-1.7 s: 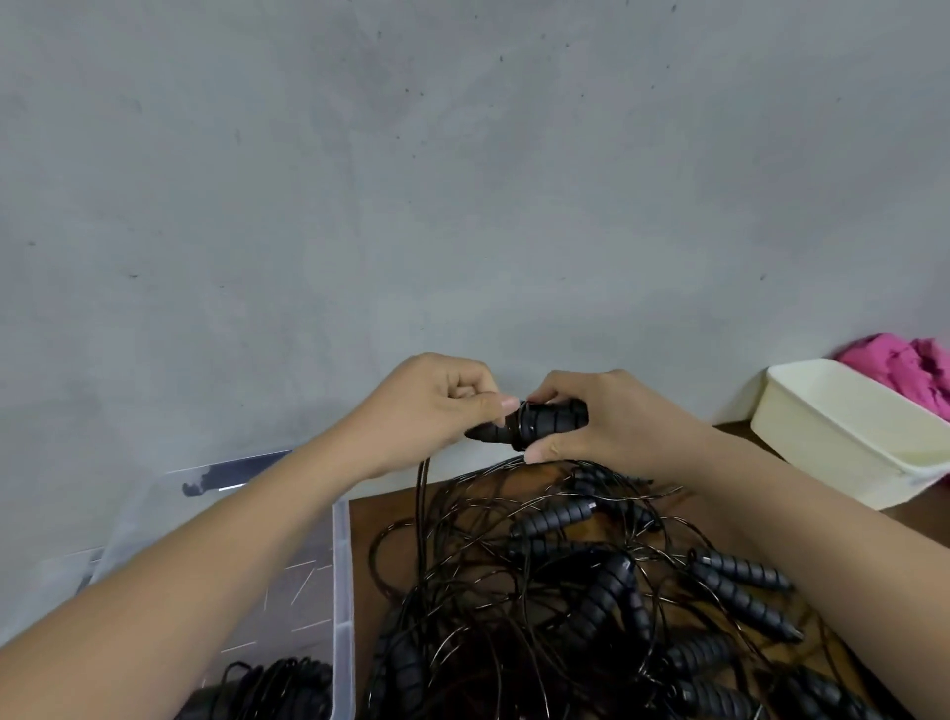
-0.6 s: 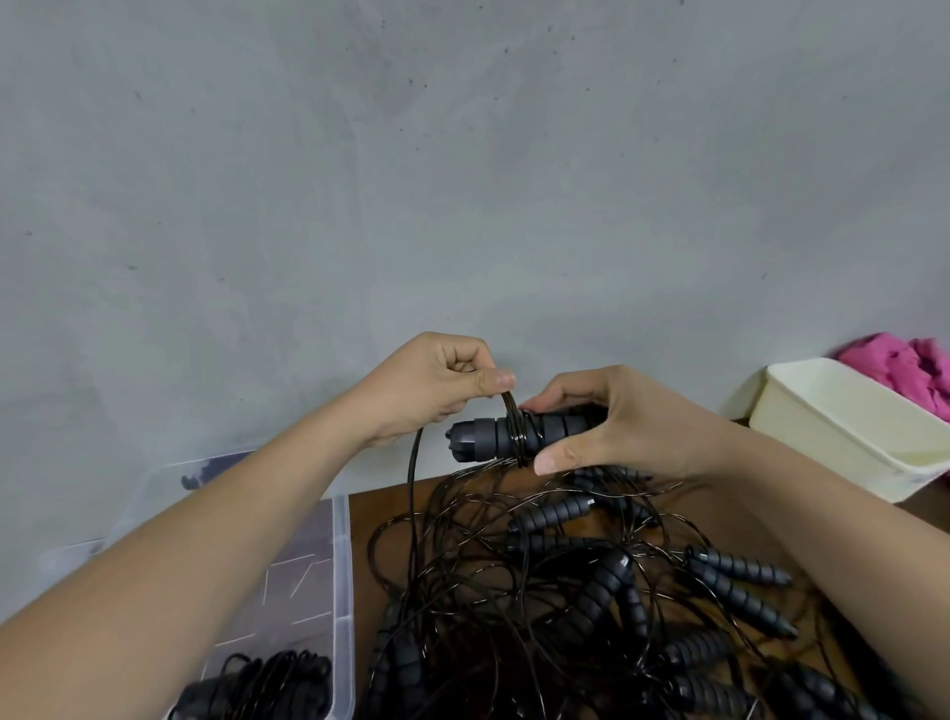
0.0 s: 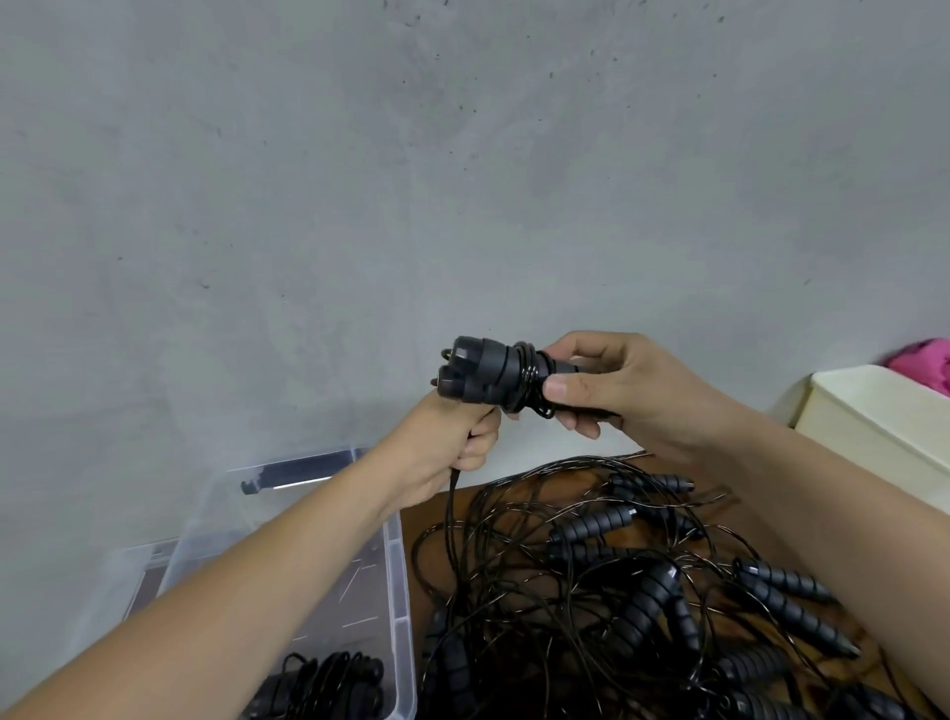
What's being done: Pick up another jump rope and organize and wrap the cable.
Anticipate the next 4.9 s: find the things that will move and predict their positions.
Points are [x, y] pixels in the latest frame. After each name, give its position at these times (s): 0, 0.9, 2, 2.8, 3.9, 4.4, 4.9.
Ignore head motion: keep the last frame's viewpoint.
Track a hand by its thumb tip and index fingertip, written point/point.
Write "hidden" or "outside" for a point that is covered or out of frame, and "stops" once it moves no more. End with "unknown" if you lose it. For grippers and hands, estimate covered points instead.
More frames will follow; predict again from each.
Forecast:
black jump rope with foam handles: [522, 379] [540, 384] [554, 362] [556, 445] [672, 469] [689, 625] [686, 613]
left hand: [492, 401]/[504, 423] [541, 431]/[545, 457] [555, 406]/[583, 447] [534, 340]/[521, 373] [682, 545]/[674, 583] [714, 602]/[681, 610] [609, 562]/[620, 574]
right hand: [547, 392]/[536, 385] [544, 401]/[555, 382] [612, 352]/[592, 387] [572, 407]/[588, 428] [701, 452]/[706, 466] [702, 575]/[698, 591] [780, 604]/[748, 614]

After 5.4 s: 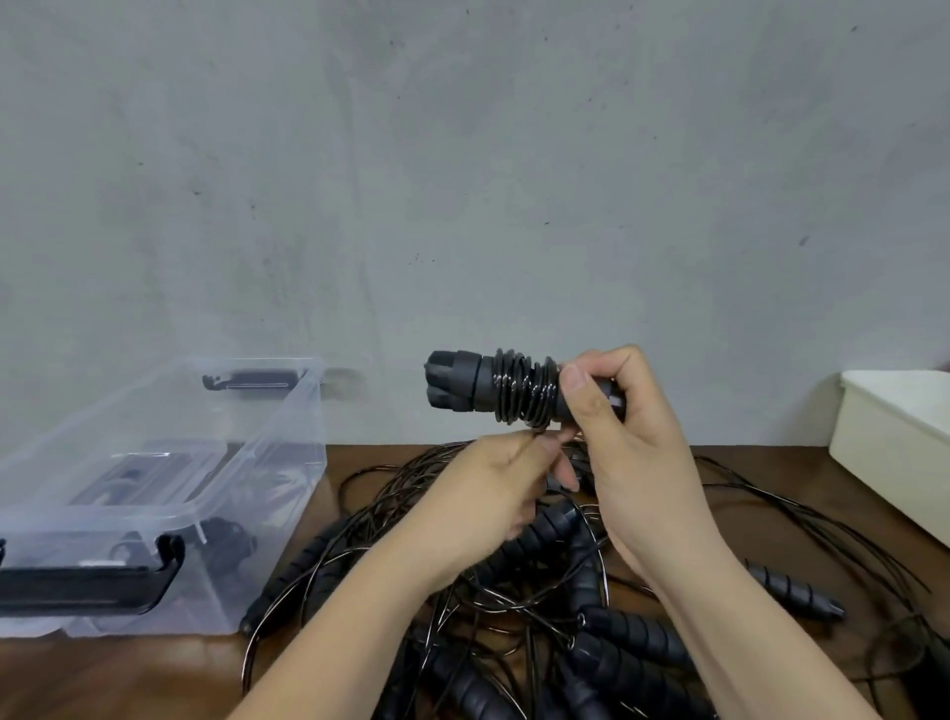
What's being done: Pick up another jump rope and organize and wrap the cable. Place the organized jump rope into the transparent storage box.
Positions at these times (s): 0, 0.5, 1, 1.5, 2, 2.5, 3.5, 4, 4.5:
black jump rope with foam handles: [522, 387] [521, 400] [481, 510] [485, 520] [434, 485] [230, 374] [248, 475] [198, 530] [187, 525]
left hand: [553, 432]/[568, 488] [550, 432]/[530, 460] [513, 435]/[499, 449] [507, 453]/[482, 463] [403, 516]/[441, 447] [226, 397]/[249, 382] [239, 502]/[220, 470] [245, 504]/[252, 493] [201, 499]/[215, 487]
right hand: [572, 366]/[566, 385] [555, 397]/[551, 405] [514, 446]/[542, 483] [518, 440]/[533, 474] [463, 425]/[448, 447] [292, 365]/[254, 374] [235, 387]/[239, 377] [237, 387]/[239, 383] [233, 390]/[236, 391]

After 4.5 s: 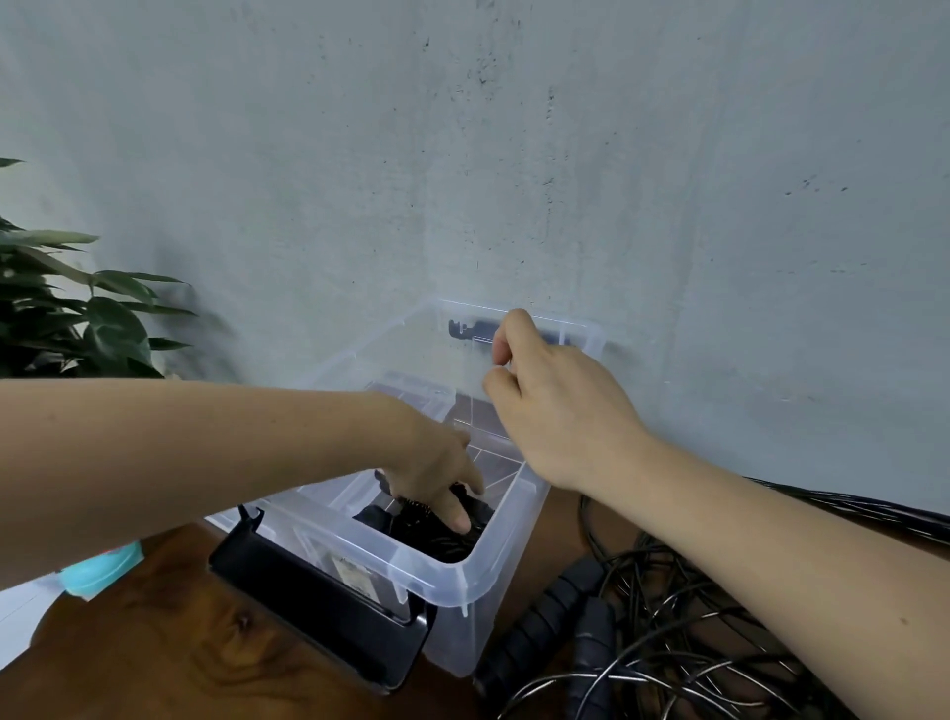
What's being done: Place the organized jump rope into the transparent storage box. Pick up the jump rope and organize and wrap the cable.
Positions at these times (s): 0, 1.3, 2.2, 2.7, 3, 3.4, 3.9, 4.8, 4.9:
left hand: [446, 492]/[456, 469] [489, 444]/[489, 417] outside outside outside outside outside unknown
right hand: [502, 364]/[505, 366] [515, 354]/[507, 362] outside outside outside unknown

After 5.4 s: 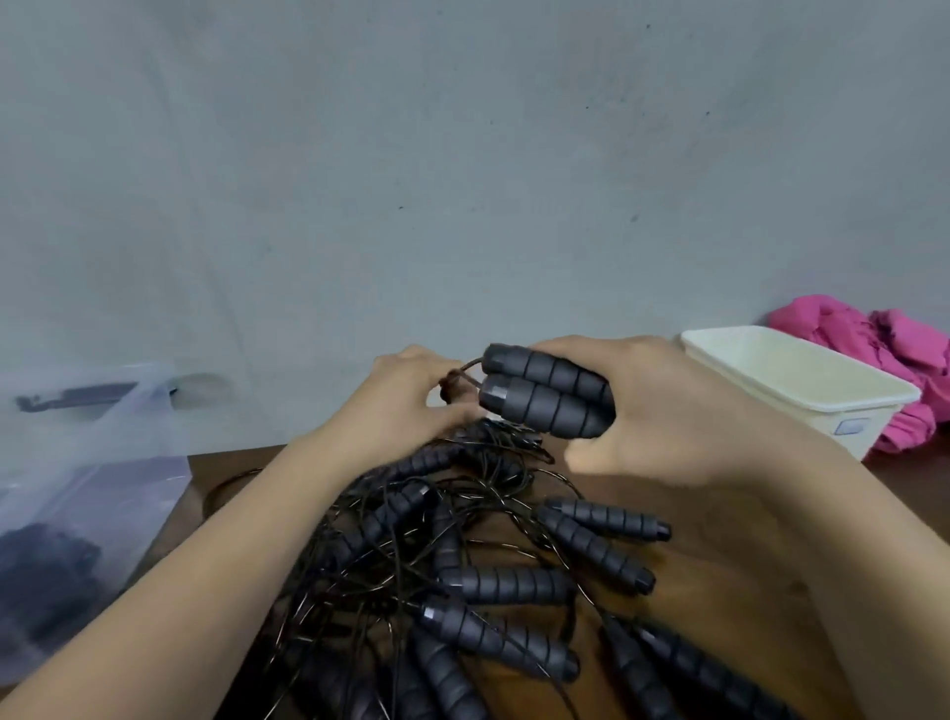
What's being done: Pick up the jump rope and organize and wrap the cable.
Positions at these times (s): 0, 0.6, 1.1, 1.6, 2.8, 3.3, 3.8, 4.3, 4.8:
black jump rope with foam handles: [549, 392] [529, 310] [431, 398] [494, 358] [442, 417] [528, 344] [462, 385] [514, 341] [456, 378]
left hand: [487, 410]/[475, 405] [313, 389]/[312, 406] [404, 420]/[395, 448] [373, 423]/[356, 453] [378, 405]/[363, 437] [335, 406]/[317, 424] [360, 395]/[353, 421] [329, 405]/[320, 432] [349, 394]/[352, 416]
right hand: [579, 451]/[521, 366] [510, 349]/[527, 284] [405, 440]/[400, 400] [466, 378]/[459, 356] [415, 447]/[400, 404] [500, 357]/[494, 341] [429, 409]/[426, 372] [484, 361]/[474, 337] [422, 409]/[421, 365]

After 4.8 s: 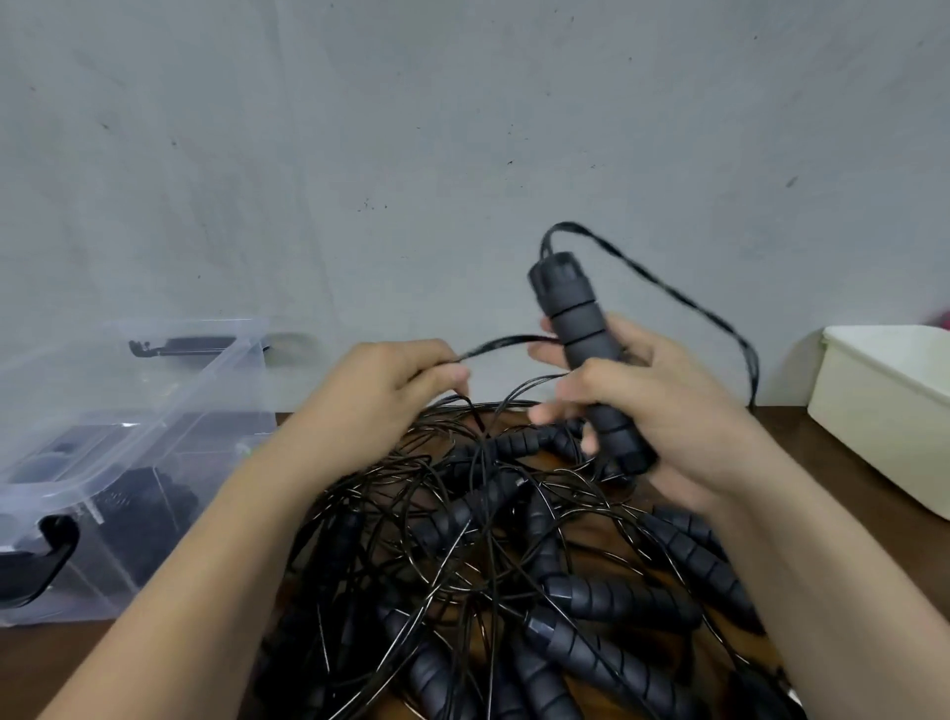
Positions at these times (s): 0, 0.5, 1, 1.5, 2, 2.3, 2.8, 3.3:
black jump rope with foam handles: [592, 361] [619, 346] [692, 305] [628, 366] [567, 437] [553, 453] [538, 408] [524, 395]
left hand: [461, 368]/[461, 393] [428, 391]/[420, 395] [382, 402]/[369, 411] [389, 450]/[389, 384] [475, 429]/[503, 383] [519, 481]/[516, 416] [493, 450]/[499, 381] [489, 432]/[492, 351]
right hand: [552, 394]/[549, 342] [586, 367]/[568, 334] [650, 322]/[643, 295] [586, 389]/[587, 358] [565, 494]/[520, 458] [582, 525]/[547, 466] [549, 472]/[552, 370] [530, 438]/[501, 338]

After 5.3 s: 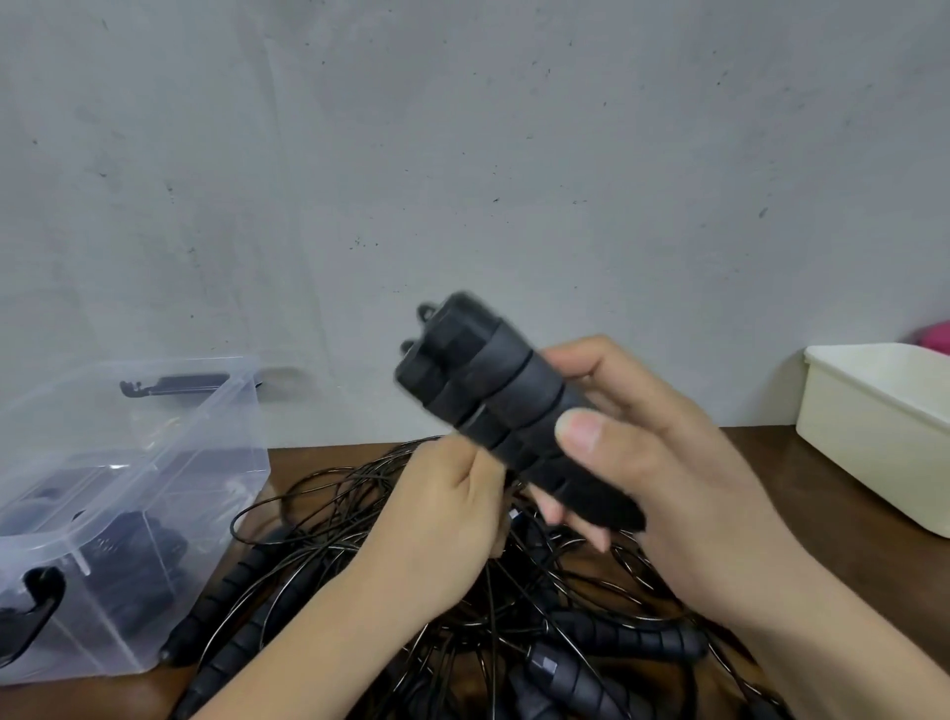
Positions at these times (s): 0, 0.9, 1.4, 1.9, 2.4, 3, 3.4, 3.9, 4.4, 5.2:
black jump rope with foam handles: [520, 413] [476, 538] [558, 455] [566, 365] [506, 545] [576, 355] [556, 379] [474, 547] [537, 368] [501, 483]
left hand: [502, 417]/[520, 508] [457, 388]/[434, 400] [474, 431]/[481, 472] [556, 468]/[518, 500] [473, 453]/[442, 448] [534, 436]/[535, 472] [535, 458]/[497, 485] [431, 401]/[408, 424] [508, 431]/[516, 507] [511, 504]/[476, 490]
right hand: [570, 427]/[516, 399] [492, 527]/[460, 515] [596, 529]/[572, 446] [577, 407]/[582, 373] [543, 567]/[506, 527] [646, 391]/[606, 365] [584, 407]/[578, 376] [535, 532]/[487, 496] [595, 383]/[582, 365] [520, 468]/[519, 457]

